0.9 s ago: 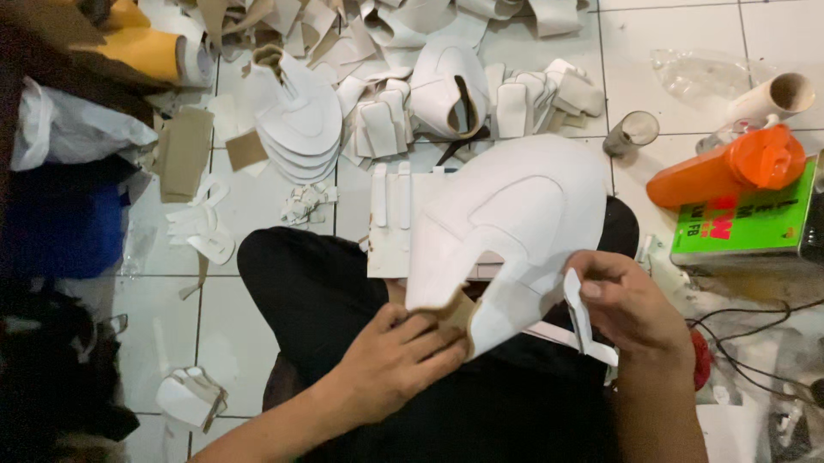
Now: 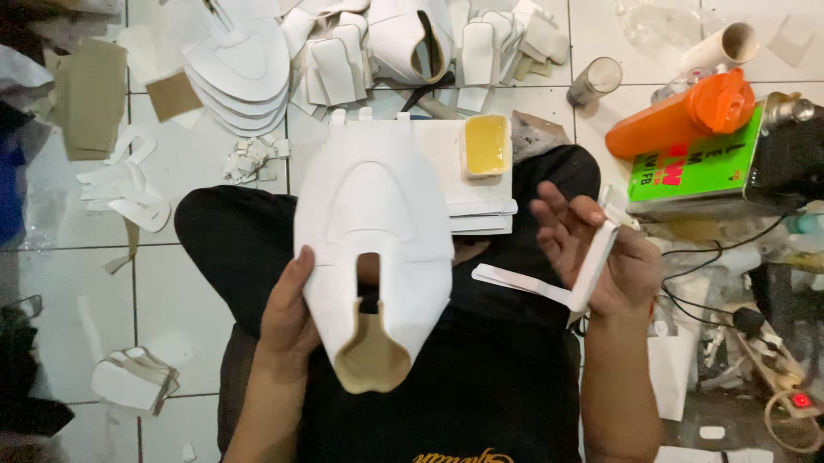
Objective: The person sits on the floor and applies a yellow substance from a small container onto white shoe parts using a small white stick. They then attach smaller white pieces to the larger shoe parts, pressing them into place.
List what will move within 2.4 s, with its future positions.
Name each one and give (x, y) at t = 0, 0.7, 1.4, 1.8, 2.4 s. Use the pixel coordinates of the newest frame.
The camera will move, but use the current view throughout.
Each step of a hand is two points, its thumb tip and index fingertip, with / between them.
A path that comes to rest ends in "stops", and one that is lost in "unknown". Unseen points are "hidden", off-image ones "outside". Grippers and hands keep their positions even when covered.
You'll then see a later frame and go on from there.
white shoe upper: (373, 244) (398, 262) (430, 289) (438, 293) (438, 298)
white shoe strap piece: (594, 264) (569, 260) (517, 301) (482, 327) (473, 343)
left hand: (310, 253)/(342, 244) (346, 258)/(367, 268) (410, 293)/(413, 306) (410, 291)/(425, 306) (408, 311)/(413, 349)
right hand: (614, 233)/(601, 233) (571, 235)/(573, 234) (514, 286)/(504, 290) (474, 326)/(483, 331) (466, 339)/(473, 347)

